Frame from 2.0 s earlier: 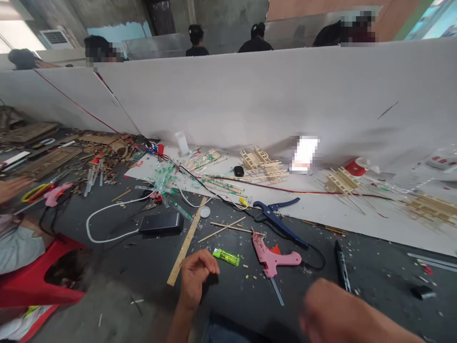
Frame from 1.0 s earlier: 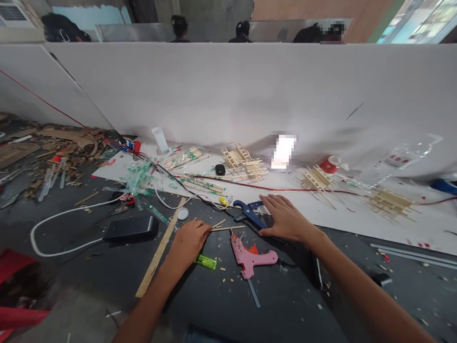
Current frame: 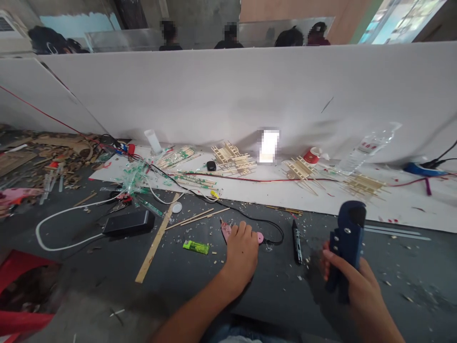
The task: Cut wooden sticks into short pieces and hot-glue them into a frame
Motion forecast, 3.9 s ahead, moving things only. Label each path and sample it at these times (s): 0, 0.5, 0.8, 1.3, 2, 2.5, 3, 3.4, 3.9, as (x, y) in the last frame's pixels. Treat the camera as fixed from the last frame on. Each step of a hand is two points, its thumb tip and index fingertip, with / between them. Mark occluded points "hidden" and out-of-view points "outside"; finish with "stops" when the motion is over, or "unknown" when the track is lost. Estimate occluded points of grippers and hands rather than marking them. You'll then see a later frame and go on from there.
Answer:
blue pipe cutter: (347, 243) (360, 279) (352, 282) (327, 278) (299, 272) (358, 277) (326, 272) (299, 268) (272, 272)
pink hot glue gun: (236, 234) (245, 236) (237, 242) (232, 243) (240, 226) (254, 194) (258, 198) stops
thin wooden stick: (204, 217) (204, 217) (204, 217) (204, 217) (204, 217) (204, 217) (212, 213) (209, 213) (195, 218)
left hand: (254, 242)/(255, 240) (263, 246)/(266, 240) (253, 264)/(258, 254) (244, 268)/(255, 262) (252, 245)/(258, 236) (278, 211)/(276, 202) (205, 216)/(206, 213) (207, 221)/(207, 212) (187, 216)/(185, 217)
right hand: (320, 246)/(320, 248) (337, 282)/(328, 274) (328, 292)/(310, 281) unknown

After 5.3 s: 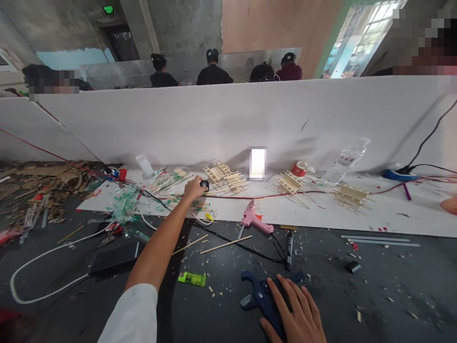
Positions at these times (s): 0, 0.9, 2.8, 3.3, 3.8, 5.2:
black earbud case: (204, 185) (237, 262) (188, 187) (186, 194) stops
left hand: (208, 182)/(204, 178) (235, 274)/(233, 249) (186, 179)/(185, 177) (203, 231)/(203, 222) (218, 264)/(216, 251) (228, 253)/(227, 242)
right hand: (267, 309)/(268, 280) (251, 262)/(243, 242) unknown

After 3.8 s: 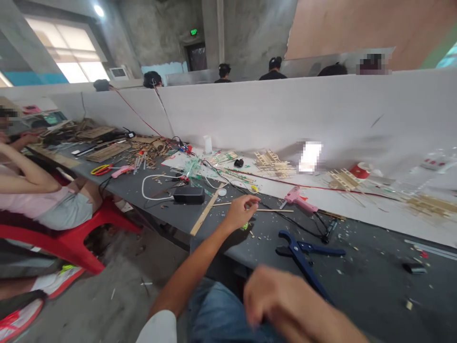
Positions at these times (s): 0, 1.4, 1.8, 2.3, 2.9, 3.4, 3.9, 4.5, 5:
blue pipe cutter: (302, 257) (302, 257) (308, 259) (329, 233) (290, 209) (279, 216) (272, 217) (272, 216) (279, 228)
thin wooden stick: (270, 211) (273, 210) (268, 211) (249, 182) (270, 171) (226, 203) (230, 203) (225, 190) (221, 181)
left hand: (263, 208)/(261, 201) (268, 210)/(269, 204) (270, 213)/(270, 207) (250, 183)/(250, 185) (253, 192)/(261, 196) (255, 194)/(249, 195) (255, 196)/(249, 196) (245, 188)/(241, 189) (242, 182)/(241, 186)

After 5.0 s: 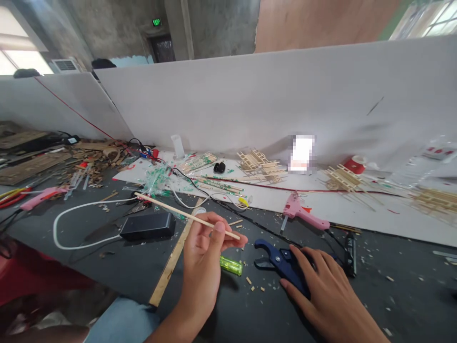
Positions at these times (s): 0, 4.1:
blue pipe cutter: (286, 266) (262, 221)

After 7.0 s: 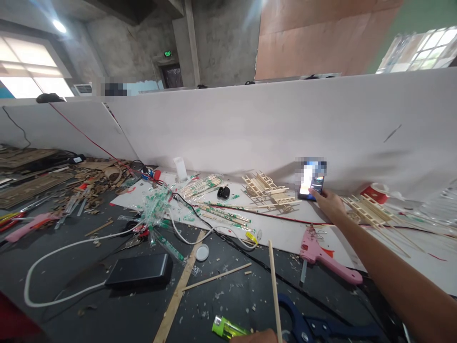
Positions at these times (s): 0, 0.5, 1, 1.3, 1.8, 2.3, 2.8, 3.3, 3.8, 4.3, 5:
blue pipe cutter: (311, 326) (311, 326) outside outside hidden outside outside outside outside outside outside
thin wooden stick: hidden hidden (224, 295) (228, 290) outside outside outside outside outside (286, 341) outside
right hand: (309, 194)/(314, 194) (317, 200)/(321, 197) outside/(336, 331) outside/(334, 316) outside outside outside outside outside outside outside

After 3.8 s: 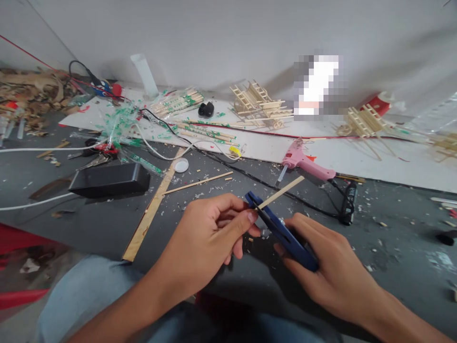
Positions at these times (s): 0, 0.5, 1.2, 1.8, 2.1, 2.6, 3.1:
blue pipe cutter: (280, 232) (274, 225) (264, 236) (276, 214) (277, 221) (304, 271) (304, 271)
thin wooden stick: (255, 211) (245, 210) (236, 214) (199, 195) (242, 210) (261, 227) (242, 240)
left hand: (257, 211)/(257, 228) (248, 203)/(253, 213) (261, 198)/(260, 219) (221, 159)/(229, 179) (259, 199)/(262, 222) (280, 227)/(268, 243) (258, 201)/(263, 196)
right hand: (286, 249)/(282, 247) (280, 248)/(284, 253) (275, 253)/(281, 261) (275, 233)/(287, 235) (272, 233)/(279, 198) (269, 225)/(260, 220) (306, 204)/(301, 192)

